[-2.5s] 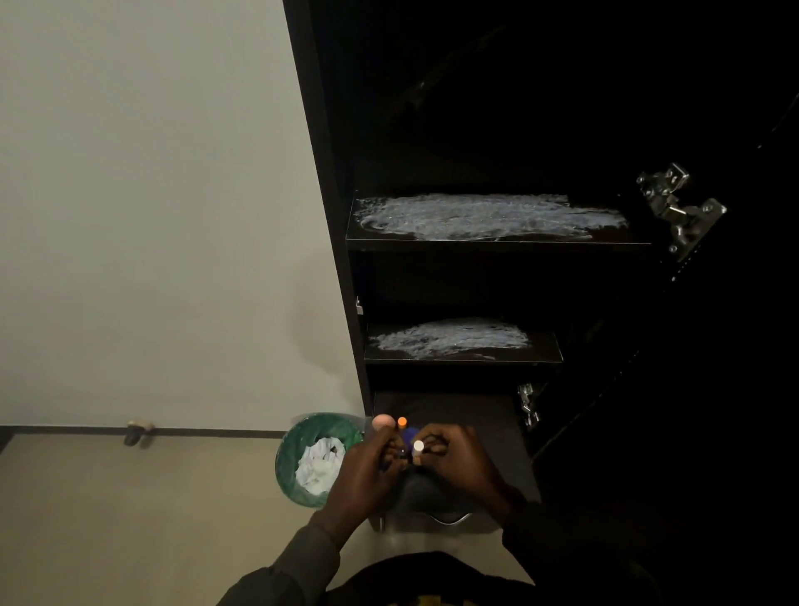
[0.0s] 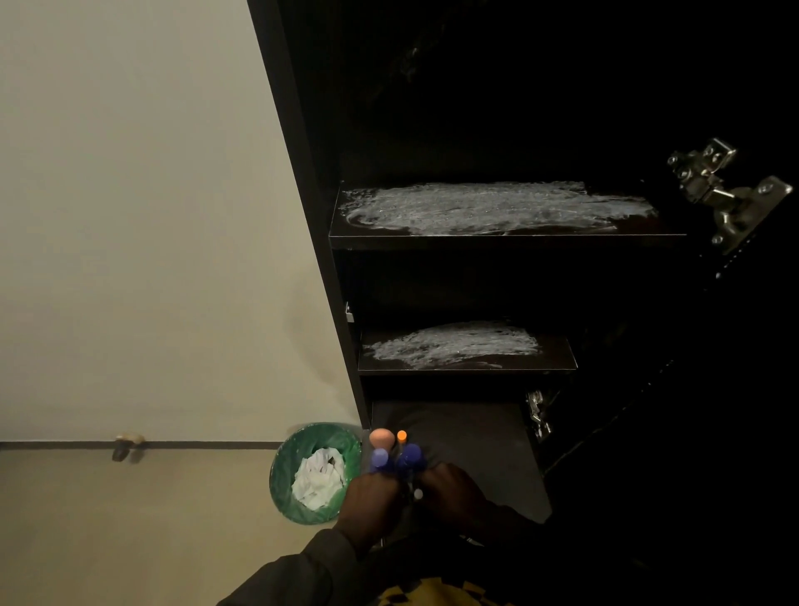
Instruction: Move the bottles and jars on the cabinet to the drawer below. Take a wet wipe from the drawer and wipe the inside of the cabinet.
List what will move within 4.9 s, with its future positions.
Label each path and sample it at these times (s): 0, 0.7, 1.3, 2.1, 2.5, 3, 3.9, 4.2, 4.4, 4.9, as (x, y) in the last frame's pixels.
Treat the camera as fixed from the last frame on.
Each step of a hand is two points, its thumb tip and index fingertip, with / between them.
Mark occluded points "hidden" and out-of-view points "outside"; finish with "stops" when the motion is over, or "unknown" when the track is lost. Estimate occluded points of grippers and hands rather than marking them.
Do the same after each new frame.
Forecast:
dark drawer with metal handle: (453, 535) (453, 535) (453, 535) (453, 535) (453, 535) (453, 535) (454, 538) (457, 543) (460, 561) (463, 589)
left hand: (401, 495)/(400, 493) (409, 492)/(406, 490) (412, 487)/(402, 491) (419, 526)/(412, 534) outside/(413, 601) (429, 582)/(424, 553) (433, 592)/(437, 541) (441, 605)/(444, 554) outside/(451, 575) outside/(438, 599)
right hand: (420, 490)/(418, 484) (412, 487)/(413, 485) (451, 497)/(446, 490) (473, 574)/(470, 538) (481, 593)/(475, 549) (485, 592)/(476, 546) (466, 601)/(457, 542) outside/(455, 556) outside/(457, 579) outside/(479, 602)

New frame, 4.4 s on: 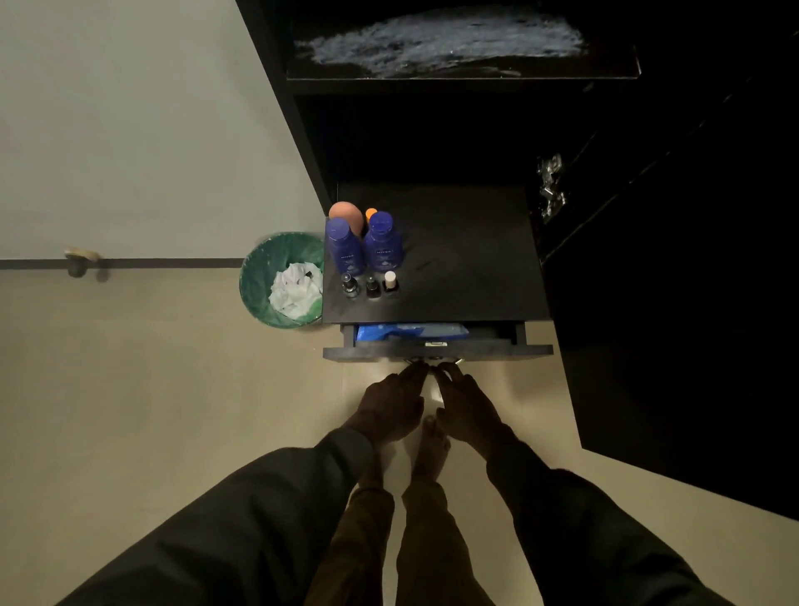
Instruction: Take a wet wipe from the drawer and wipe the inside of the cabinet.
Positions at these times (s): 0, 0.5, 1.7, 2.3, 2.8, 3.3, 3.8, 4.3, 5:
dark drawer with metal handle: (437, 347) (438, 369) (440, 376) stops
left hand: (423, 398)/(426, 359) (408, 394)/(411, 378) (409, 344)/(396, 334) (392, 345)/(386, 341) (399, 348)/(393, 340) (395, 350)/(396, 339) (393, 355)/(394, 352) (390, 345)/(387, 338) (395, 344)/(390, 326)
right hand: (438, 411)/(433, 364) (447, 397)/(454, 381) (413, 375)/(417, 354) (414, 373)/(415, 348) (414, 355)/(413, 356) (419, 357)/(419, 354) (415, 361)/(416, 349) (403, 369)/(401, 355) (404, 373)/(414, 364)

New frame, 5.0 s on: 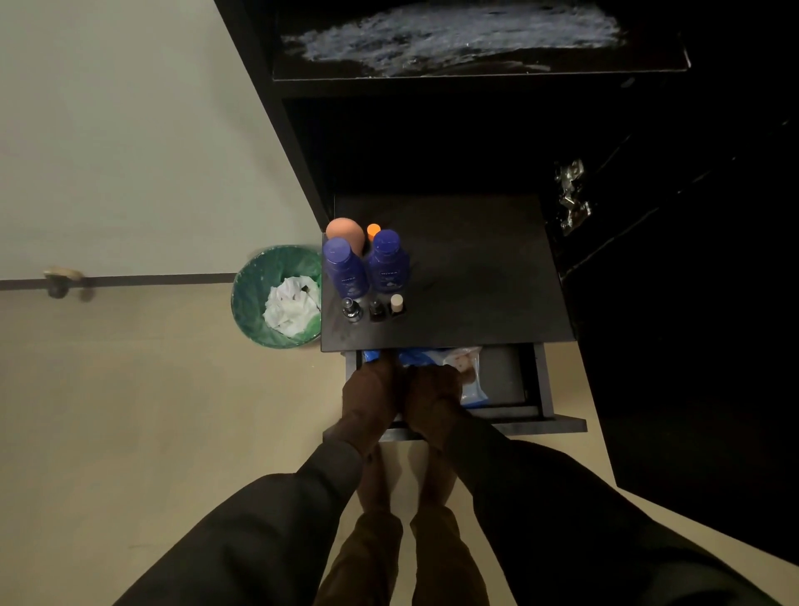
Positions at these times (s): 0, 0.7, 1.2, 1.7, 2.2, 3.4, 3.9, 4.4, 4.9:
left hand: (402, 372)/(396, 351) (399, 382)/(403, 372) (391, 383)/(399, 367) (398, 382)/(405, 361) (402, 374)/(409, 365) (396, 372)/(398, 362) (413, 381)/(412, 372) (408, 383)/(412, 376) (400, 368)/(398, 364)
right hand: (412, 402)/(423, 391) (409, 381)/(411, 381) (412, 376)/(413, 379) (413, 372)/(422, 378) (407, 369)/(422, 377) (419, 383)/(429, 386) (417, 374)/(424, 384) (416, 375)/(420, 383) (424, 387)/(429, 394)

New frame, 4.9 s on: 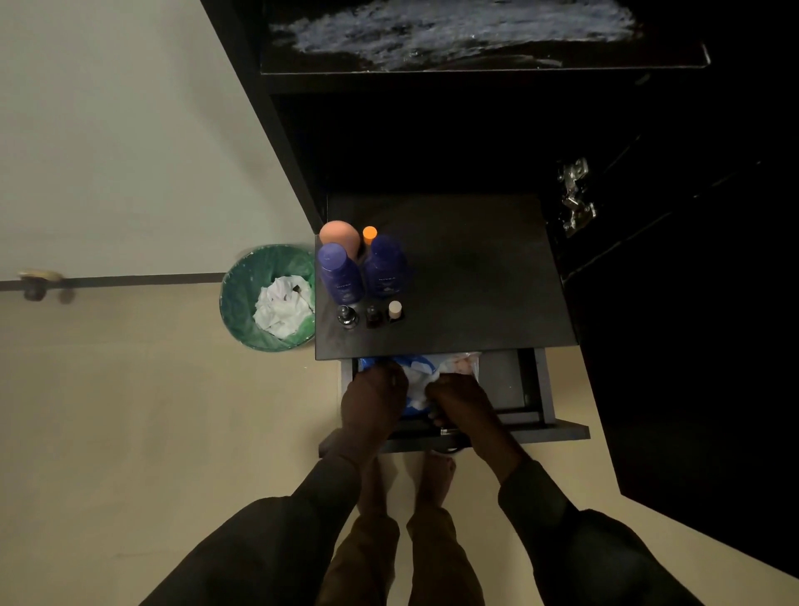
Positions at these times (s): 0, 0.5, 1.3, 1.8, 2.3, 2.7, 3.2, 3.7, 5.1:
blue wet wipes pack: (419, 380) (419, 382) (420, 379) (421, 381) (423, 382) (420, 383) (422, 382) (421, 381) (470, 448)
white wet wipe: (418, 384) (417, 382) (419, 381) (417, 382) (417, 382) (404, 380) (379, 390) (378, 415) (505, 337)
left hand: (398, 375)/(395, 370) (411, 398)/(407, 378) (420, 397)/(415, 382) (421, 386)/(415, 375) (413, 386)/(406, 374) (401, 384)/(397, 375) (337, 394)/(349, 377) (348, 409)/(353, 393) (456, 278)/(457, 254)
right hand: (423, 394)/(428, 401) (430, 382)/(429, 394) (433, 401)/(438, 379) (435, 393)/(432, 387) (436, 404)/(434, 393) (439, 411)/(438, 388) (417, 399)/(420, 368) (416, 387)/(418, 364) (547, 328)/(544, 287)

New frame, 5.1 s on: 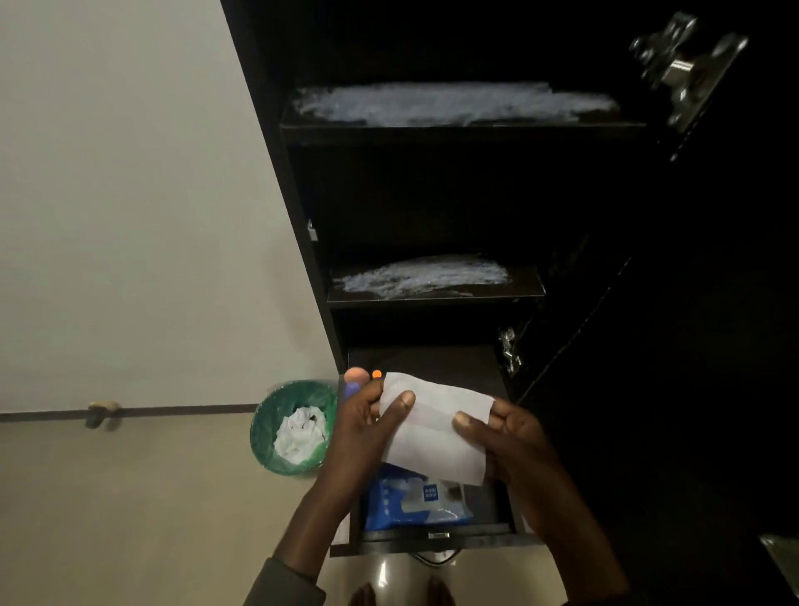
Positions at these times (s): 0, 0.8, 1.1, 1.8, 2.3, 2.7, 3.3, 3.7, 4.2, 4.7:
dark drawer with metal handle: (438, 527) hidden hidden (440, 516) (437, 496) (430, 474) stops
white wet wipe: (436, 427) (419, 415) (420, 399) (423, 394) (421, 379) (418, 364) (431, 327) (445, 320) (426, 264) (439, 263)
left hand: (412, 399)/(409, 389) (421, 392)/(415, 386) (418, 382)/(413, 377) (421, 377)/(414, 369) (418, 360)/(411, 351) (420, 345)/(413, 338) (431, 310)/(429, 303) (432, 298)/(424, 281) (397, 238)/(404, 226) (405, 261)/(404, 222)

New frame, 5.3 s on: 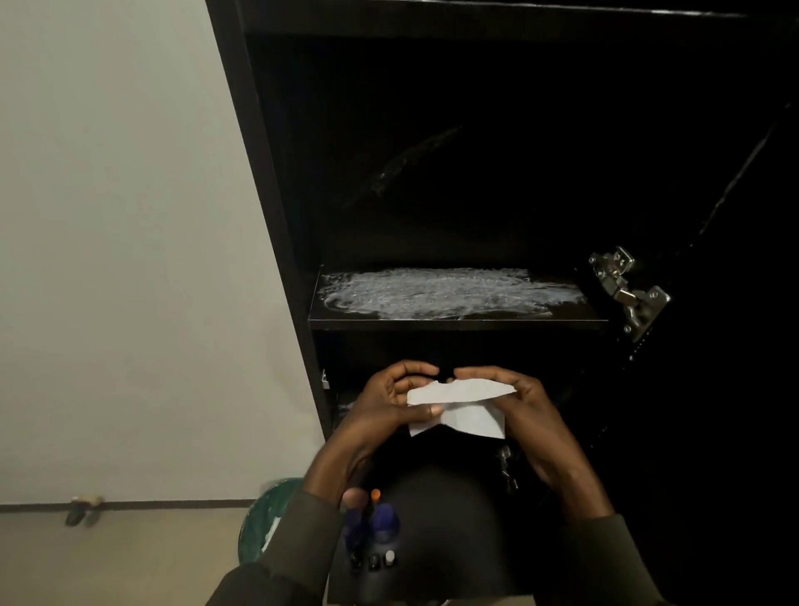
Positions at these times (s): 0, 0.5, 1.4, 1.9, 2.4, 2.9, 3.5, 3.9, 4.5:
white wet wipe: (461, 406) (457, 406) (456, 428) (464, 435) (467, 421) (515, 405) (488, 391) (475, 399) (453, 413)
left hand: (439, 412)/(437, 375) (423, 389)/(419, 353) (440, 388)/(433, 378) (448, 406)/(439, 395) (427, 400)/(424, 382) (394, 382)/(401, 378) (378, 381)/(391, 383) (372, 378)/(387, 379) (361, 370)/(377, 370)
right hand: (474, 389)/(458, 375) (469, 392)/(461, 378) (458, 415)/(455, 402) (455, 415)/(453, 403) (468, 409)/(453, 400) (517, 393)/(520, 386) (465, 412)/(480, 396) unknown

